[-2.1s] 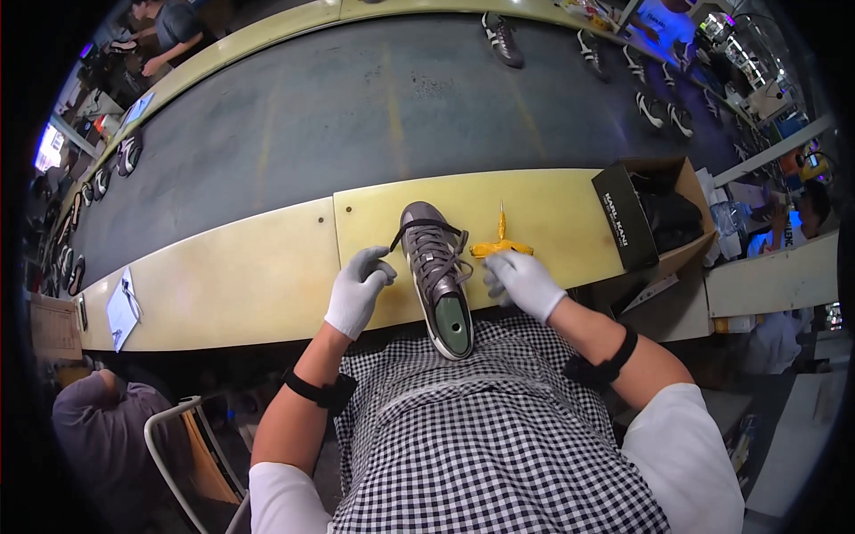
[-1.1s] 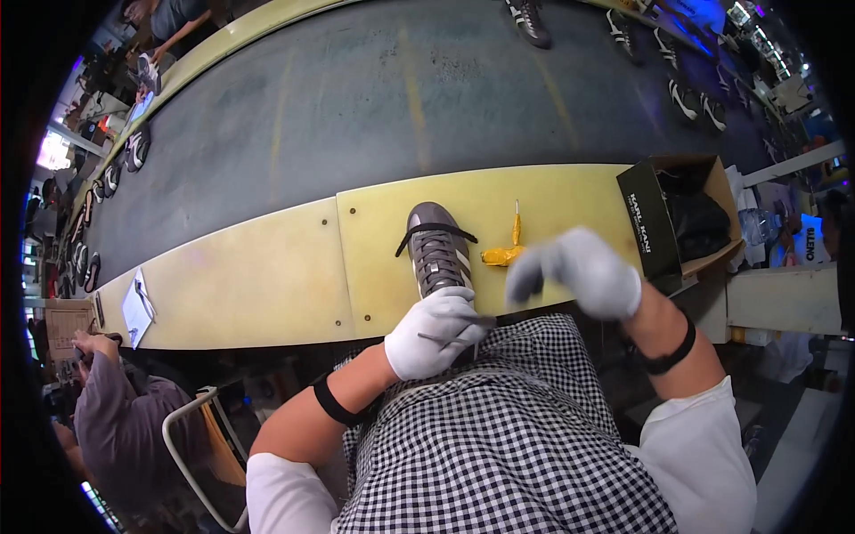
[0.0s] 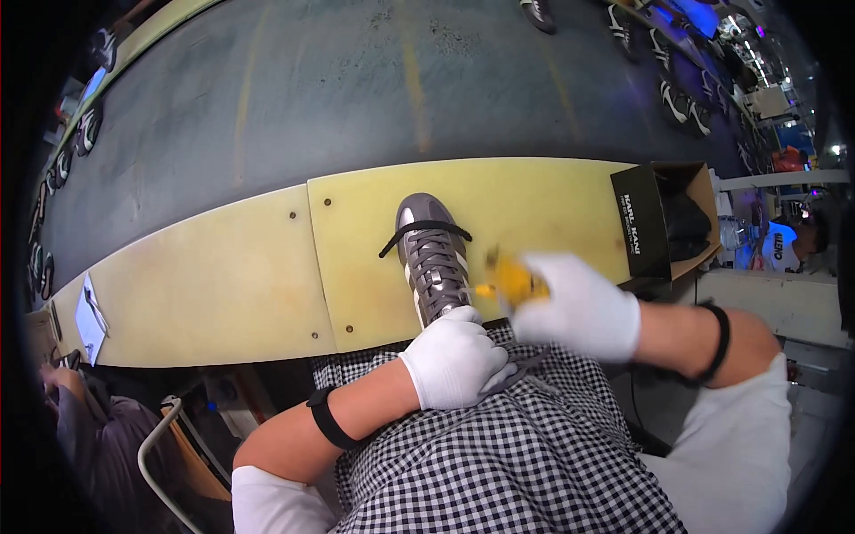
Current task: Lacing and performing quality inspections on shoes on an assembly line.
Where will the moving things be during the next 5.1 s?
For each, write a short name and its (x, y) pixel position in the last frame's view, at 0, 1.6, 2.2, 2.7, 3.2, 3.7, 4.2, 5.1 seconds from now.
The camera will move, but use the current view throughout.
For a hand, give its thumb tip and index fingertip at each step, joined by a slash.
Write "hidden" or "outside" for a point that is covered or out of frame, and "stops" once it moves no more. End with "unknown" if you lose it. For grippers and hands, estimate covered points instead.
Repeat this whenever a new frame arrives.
grey sneaker with white stripes: (437, 278) (436, 280) (439, 279) (446, 275) (448, 264) (436, 318) (417, 285) (412, 280)
yellow T-handle hook tool: (510, 282) (510, 334) (511, 332) (517, 221) stops
left hand: (500, 374)/(477, 371) (498, 377)/(490, 369) (496, 376)/(491, 369) (431, 273)/(446, 302) (446, 281)/(464, 303) (421, 280)/(413, 282) (365, 337)/(364, 317) (383, 320)/(391, 316)
right hand: (521, 336)/(507, 314) (532, 348)/(509, 332) (541, 338)/(511, 315) (469, 310)/(457, 307) (460, 281)/(444, 293) (446, 275)/(435, 269) (485, 309)/(479, 307) (456, 321)/(443, 322)

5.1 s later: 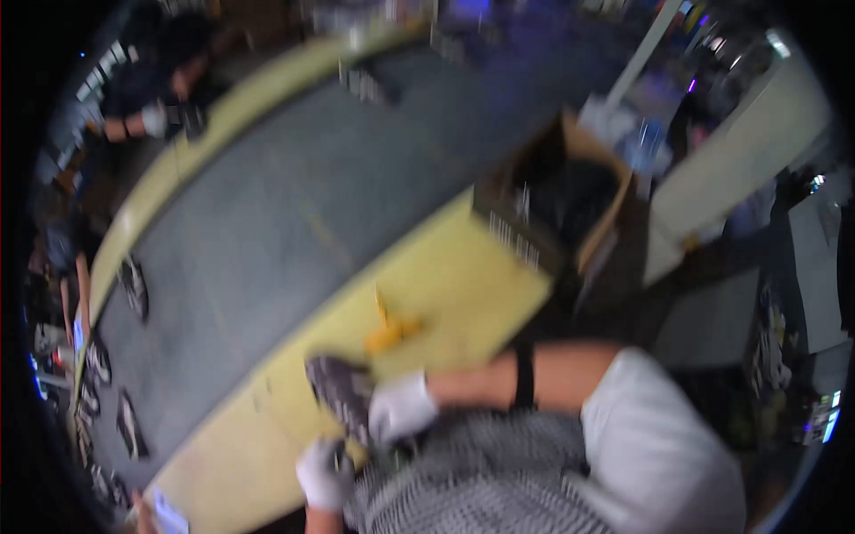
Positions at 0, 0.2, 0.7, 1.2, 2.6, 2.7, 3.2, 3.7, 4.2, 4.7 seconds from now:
grey sneaker with white stripes: (353, 406) (354, 397) (347, 389) (364, 405) (306, 443) (268, 448) (238, 444) (226, 448) stops
left hand: (341, 446)/(345, 440) (334, 420)/(333, 426) (348, 420)/(348, 422) (340, 436)/(334, 431) (258, 434)/(269, 423) (222, 431)/(237, 425) (255, 459)/(214, 464) (238, 465)/(213, 466) (233, 466)/(219, 475) (234, 468)/(221, 478)
right hand: (385, 425)/(383, 428) (370, 424)/(362, 435) (358, 425)/(350, 422) (395, 406)/(390, 404) (372, 484)/(319, 453) (324, 502)/(282, 457) (363, 337)/(357, 333) (416, 224)/(418, 222) stops

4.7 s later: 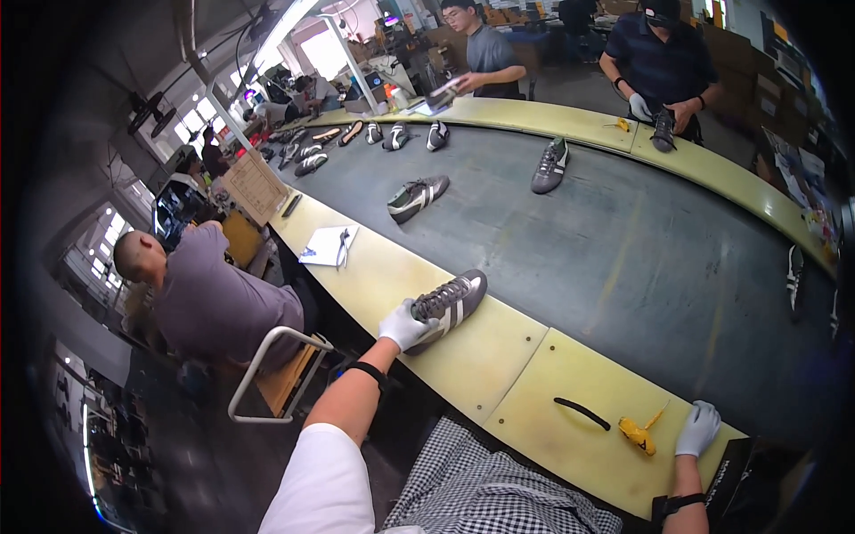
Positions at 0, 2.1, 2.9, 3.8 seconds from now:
left hand: (438, 322)/(415, 306) (433, 286)/(428, 280) outside (492, 385)/(501, 366)
right hand: (700, 407)/(699, 407) (673, 388)/(673, 387) outside/(461, 512) (669, 366)/(668, 369)

